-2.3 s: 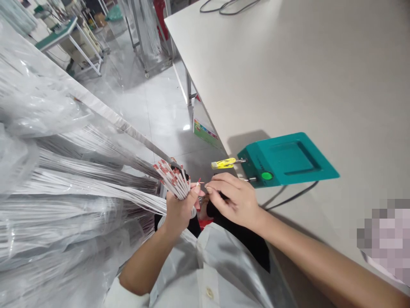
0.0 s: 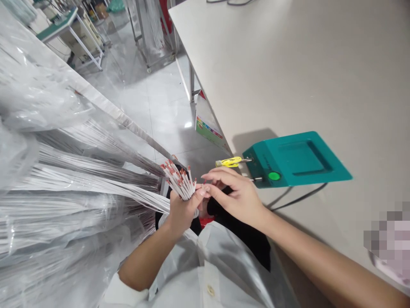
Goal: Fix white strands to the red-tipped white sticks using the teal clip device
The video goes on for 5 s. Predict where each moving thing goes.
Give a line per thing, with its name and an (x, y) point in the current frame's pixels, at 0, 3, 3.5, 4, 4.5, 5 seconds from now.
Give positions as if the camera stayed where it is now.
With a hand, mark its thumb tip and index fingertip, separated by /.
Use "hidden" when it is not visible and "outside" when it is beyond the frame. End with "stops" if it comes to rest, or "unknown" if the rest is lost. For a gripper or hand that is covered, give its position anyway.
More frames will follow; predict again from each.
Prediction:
bundle of red-tipped white sticks: (181, 181) hidden (188, 185) (193, 177) (201, 159) (205, 162)
right hand: (210, 183)/(206, 179) (211, 182)/(209, 190) (219, 178)/(219, 186) (235, 173)/(231, 167) (243, 159)/(240, 165) (238, 166)/(229, 153)

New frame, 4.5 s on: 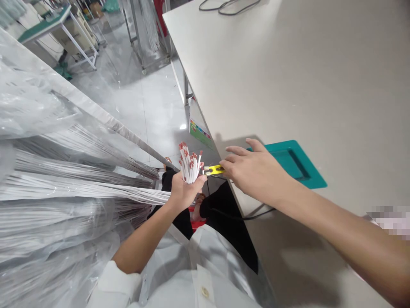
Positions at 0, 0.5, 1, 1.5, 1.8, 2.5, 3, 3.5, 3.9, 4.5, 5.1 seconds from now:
bundle of red-tipped white sticks: (190, 166) (194, 169) (177, 175) (184, 188) (183, 183) (149, 175) (179, 185) (187, 187) (168, 187) (171, 190) (175, 191)
left hand: (206, 177)/(203, 165) (204, 178)/(203, 169) (196, 185)/(192, 171) (198, 203)/(198, 187) (198, 196)/(197, 189) (174, 178)/(178, 191) (193, 190)/(195, 194) (195, 193)/(195, 196) (189, 191)/(190, 199) (194, 195)/(196, 201) (194, 202)/(194, 210)
right hand: (229, 167)/(227, 172) (225, 173)/(217, 160) (208, 186)/(202, 176) (211, 182)/(211, 184) (205, 187)/(201, 185) (202, 192)/(201, 197) (204, 192)/(196, 189) (199, 189)/(200, 196) (197, 191)/(196, 197) (198, 190)/(195, 195) (198, 201)/(193, 201)

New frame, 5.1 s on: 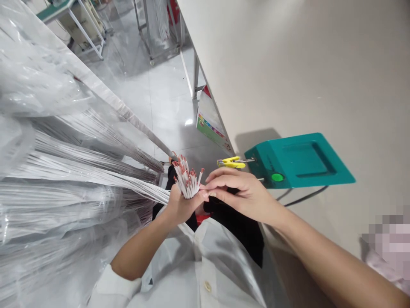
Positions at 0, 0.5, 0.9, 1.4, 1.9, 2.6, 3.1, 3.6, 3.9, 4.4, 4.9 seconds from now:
bundle of red-tipped white sticks: (188, 180) (172, 176) (185, 180) (181, 178) (196, 183) (193, 183) (196, 162) (204, 159) (205, 161) (185, 164) (188, 173)
left hand: (208, 191)/(206, 199) (198, 191)/(200, 195) (205, 189)/(207, 194) (203, 185)/(206, 190) (205, 190)/(206, 190) (210, 193)/(209, 179) (214, 175)/(213, 162) (221, 170)/(216, 160) (220, 170)/(216, 160) (209, 174)/(205, 161) (211, 194)/(212, 176)
right hand: (213, 190)/(208, 190) (202, 188)/(199, 190) (210, 185)/(205, 183) (224, 185)/(216, 182) (214, 187)/(211, 189) (213, 186)/(211, 195) (239, 163)/(238, 160) (240, 161)/(245, 164) (236, 169)/(235, 153) (223, 177)/(216, 169) (212, 187)/(211, 188)

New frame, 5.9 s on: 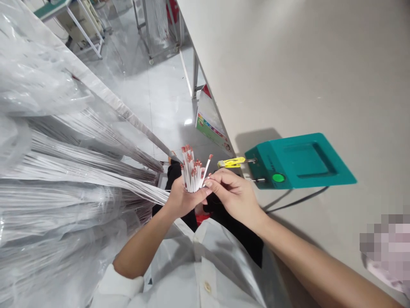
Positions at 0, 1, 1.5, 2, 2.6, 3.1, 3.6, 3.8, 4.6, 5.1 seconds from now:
bundle of red-tipped white sticks: (192, 173) (198, 177) (185, 174) (179, 178) (175, 181) (173, 180) (171, 180) (175, 182) (177, 184) (179, 183)
left hand: (216, 190)/(208, 175) (211, 196)/(203, 204) (207, 187)/(201, 198) (206, 193)/(200, 199) (200, 185)/(203, 193) (199, 183)/(202, 191) (196, 181)/(199, 189) (199, 183)/(201, 190) stops
right hand: (206, 180)/(207, 189) (217, 193)/(211, 198) (219, 180)/(211, 178) (209, 192)/(206, 194) (207, 183)/(202, 182) (216, 187)/(209, 189) (209, 186)/(208, 192) (215, 176)/(210, 180) (212, 179)/(209, 183) (211, 191)/(206, 189)

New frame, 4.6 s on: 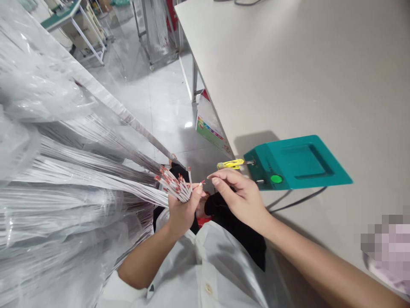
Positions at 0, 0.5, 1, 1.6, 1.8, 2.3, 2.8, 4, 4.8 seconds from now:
bundle of red-tipped white sticks: (177, 186) (180, 185) (183, 185) (185, 185) (185, 184) (188, 189) (196, 185) (210, 163) (186, 171)
left hand: (200, 186)/(202, 193) (200, 187)/(204, 192) (203, 188)/(208, 192) (201, 190)/(204, 193) (202, 190)/(205, 191) (205, 193)/(206, 193) (207, 192)/(204, 179) (221, 173)/(217, 166) (209, 183)/(205, 167)
right hand: (212, 181)/(209, 185) (211, 192)/(207, 190) (208, 184)/(203, 186) (212, 189)/(208, 187) (215, 187)/(209, 183) (210, 187)/(207, 193) (211, 188)/(213, 193) unknown

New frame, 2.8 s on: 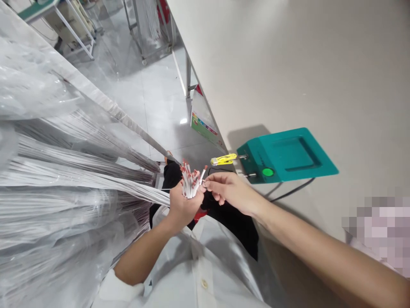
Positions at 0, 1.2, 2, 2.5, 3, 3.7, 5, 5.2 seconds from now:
bundle of red-tipped white sticks: (191, 181) (204, 159) (180, 168) (186, 175) (192, 173) (181, 171) (183, 172) (188, 174)
left hand: (202, 188)/(199, 175) (215, 168)/(212, 161) (203, 179)/(199, 163) (205, 192)/(205, 175) (208, 188)/(206, 187) (200, 182)/(199, 180) (200, 186)/(200, 196) (202, 186)/(204, 193)

